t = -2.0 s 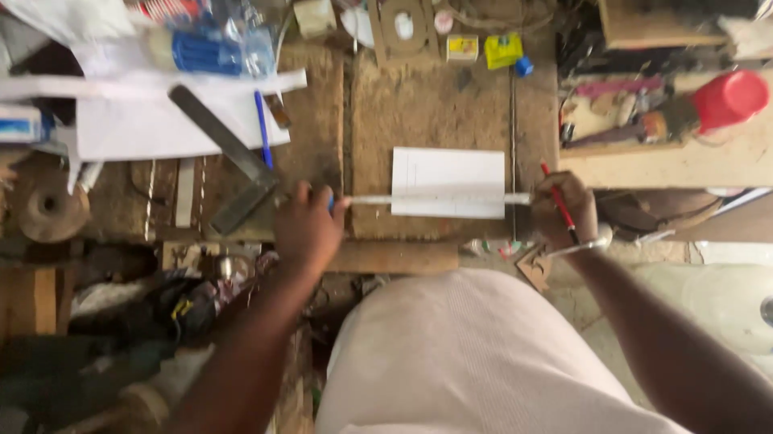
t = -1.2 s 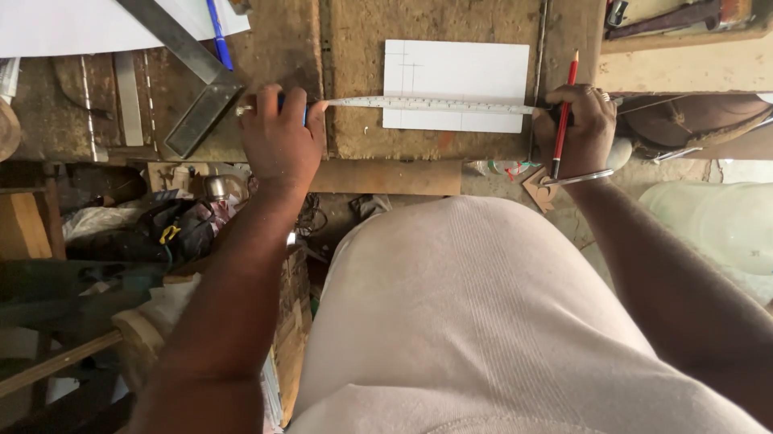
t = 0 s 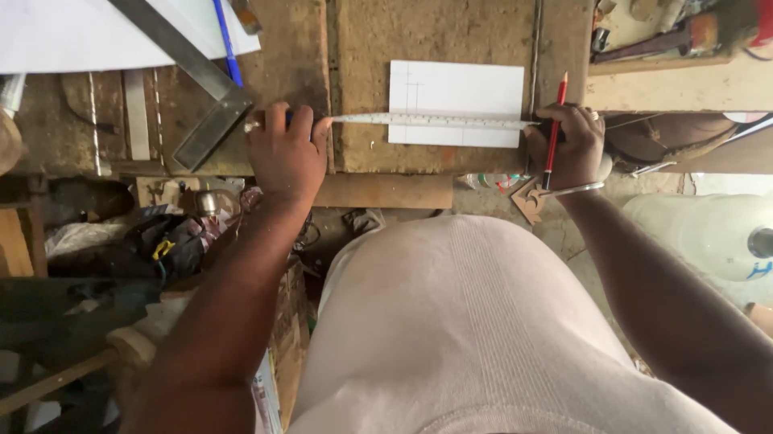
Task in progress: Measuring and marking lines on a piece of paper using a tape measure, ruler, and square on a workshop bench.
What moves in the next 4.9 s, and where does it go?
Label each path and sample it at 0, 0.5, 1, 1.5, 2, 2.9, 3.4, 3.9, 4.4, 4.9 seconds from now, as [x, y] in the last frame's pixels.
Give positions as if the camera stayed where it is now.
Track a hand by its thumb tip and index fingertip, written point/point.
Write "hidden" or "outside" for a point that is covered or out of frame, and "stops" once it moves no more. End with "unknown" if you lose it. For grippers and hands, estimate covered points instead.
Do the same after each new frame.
blue tape measure: [312, 125] [292, 120] stops
red pencil: [556, 130] [558, 128] [572, 125] [523, 125] [514, 134] [490, 140] stops
right hand: [529, 131]/[544, 118] [530, 131]/[547, 117] [550, 113]/[557, 102] [497, 114]/[488, 109] [481, 131]/[482, 125] [462, 138]/[463, 135] stops

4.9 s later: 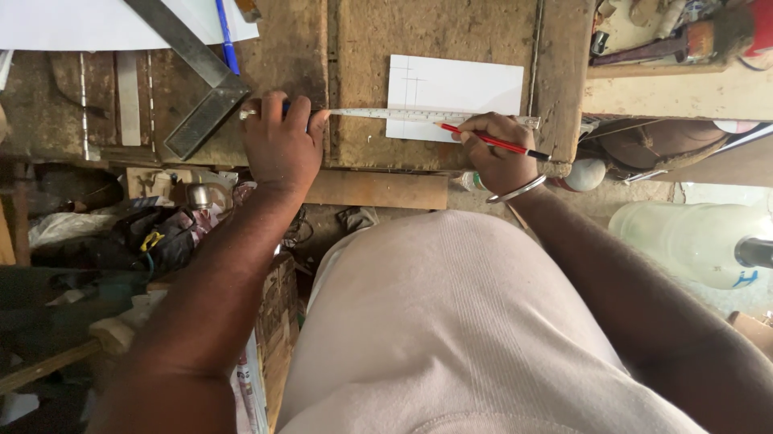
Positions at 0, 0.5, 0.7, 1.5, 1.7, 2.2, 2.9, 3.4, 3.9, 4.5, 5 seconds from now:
red pencil: [492, 141] [518, 121] [520, 122] [512, 124] stops
right hand: [465, 135]/[463, 132] [496, 110]/[490, 110] [495, 110]/[490, 111] [489, 114]/[485, 113] stops

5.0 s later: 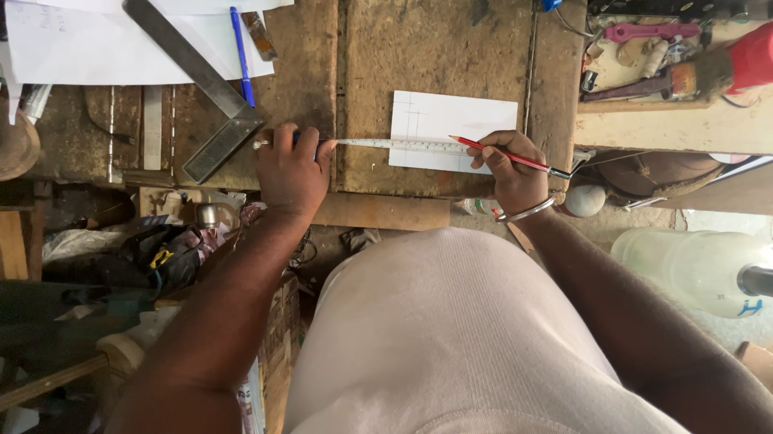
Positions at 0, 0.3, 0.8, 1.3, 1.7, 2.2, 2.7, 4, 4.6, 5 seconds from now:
right hand: [487, 147]/[483, 146] [488, 148]/[484, 147] [487, 147]/[484, 146] [486, 146]/[482, 145] [488, 146]/[481, 133] [505, 152]/[506, 141] [502, 153]/[502, 144] stops

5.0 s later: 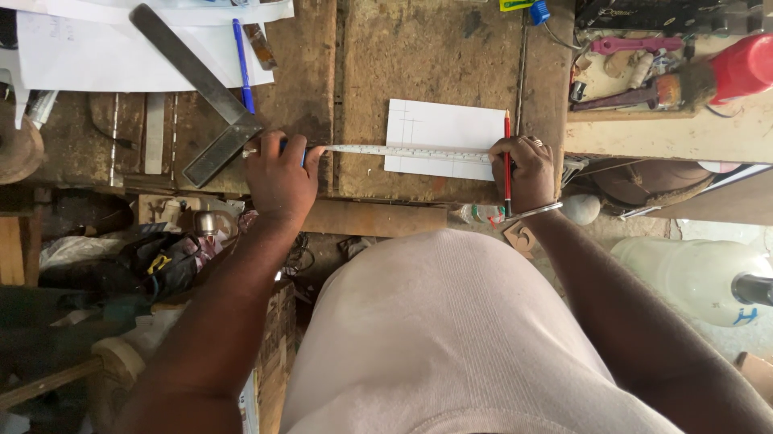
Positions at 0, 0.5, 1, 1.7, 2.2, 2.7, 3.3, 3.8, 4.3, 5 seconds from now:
blue tape measure: [287, 146] [303, 153] [304, 154] [308, 143] [309, 145] stops
red pencil: [507, 164] [508, 164] [525, 164] [531, 159] stops
left hand: [320, 150]/[302, 143] [319, 150]/[303, 143] [331, 152]/[301, 147] stops
right hand: [495, 157]/[496, 154] [495, 158]/[496, 154] [510, 159]/[512, 154] [513, 158]/[517, 148] stops

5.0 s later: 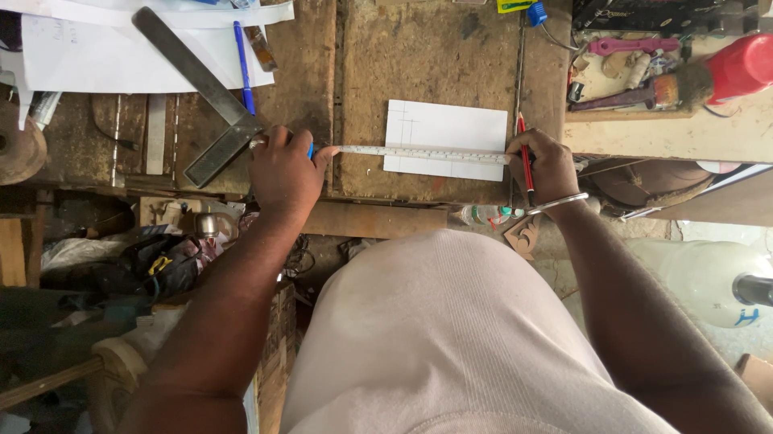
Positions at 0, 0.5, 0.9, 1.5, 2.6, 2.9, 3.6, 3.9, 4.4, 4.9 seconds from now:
blue tape measure: [309, 152] [310, 152] [310, 151] [311, 152] [309, 135] [293, 139] stops
red pencil: [525, 159] [527, 159] [525, 160] [525, 160] [503, 169] [498, 170] [494, 158] [491, 161] [486, 169] [478, 173]
small white paper with pencil lines: [446, 140] [446, 140] [446, 140] [446, 140] [443, 152] [440, 154] [436, 155] [434, 157] [429, 160] [422, 157]
metal try square: [215, 94] [215, 94] [215, 94] [215, 94] [215, 94] [206, 94] [207, 100] [217, 93] [389, 164] [359, 136]
left hand: [333, 151]/[304, 146] [333, 152]/[303, 145] [333, 151]/[304, 145] [333, 153]/[305, 146] [329, 140]/[305, 123] [255, 131]/[232, 119] [222, 159]/[191, 145] [243, 159]/[217, 149] [368, 228]/[360, 204] [369, 182]/[372, 194]
right hand: [512, 159]/[516, 150] [513, 157]/[516, 149] [511, 159]/[514, 150] [511, 160]/[514, 152] [474, 188]/[495, 149] [467, 198]/[491, 140] [460, 198]/[488, 122] [457, 203]/[485, 126] [450, 209]/[482, 139] [436, 205]/[478, 147]

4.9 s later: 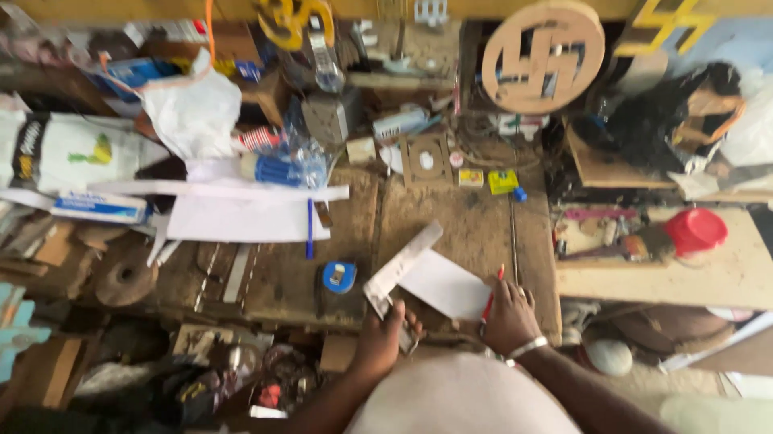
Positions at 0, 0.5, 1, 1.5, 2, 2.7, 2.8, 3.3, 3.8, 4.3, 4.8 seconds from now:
red pencil: [492, 300] [480, 309] [542, 293] [549, 315] [547, 360] [552, 371] [553, 369] [550, 365] [552, 361] [552, 364] [545, 349]
small white paper with pencil lines: [444, 286] [432, 289] [447, 318] [476, 322] [481, 346] [490, 342] [492, 339] [485, 337] [486, 335] [485, 336] [479, 339]
metal try square: [394, 270] [407, 262] [468, 302] [496, 309] [496, 336] [497, 338] [497, 338] [469, 337] stops
left hand: [401, 305]/[403, 315] [413, 302]/[413, 297] [424, 309]/[420, 300] [465, 303]/[465, 294] [478, 315]/[475, 317] [482, 312]/[470, 311] [483, 312]/[470, 312] [457, 317]/[450, 325] [467, 310]/[448, 319] [466, 311]/[445, 320] [462, 313]/[442, 318]
right hand: [458, 327]/[491, 279] [448, 329]/[479, 286] [523, 281]/[517, 268] [530, 306]/[527, 298] [539, 351]/[542, 340] [540, 356]/[545, 349] [541, 355]/[548, 347] [537, 352]/[542, 344] [534, 348]/[541, 343] [534, 351]/[539, 341] [524, 335]/[519, 331]

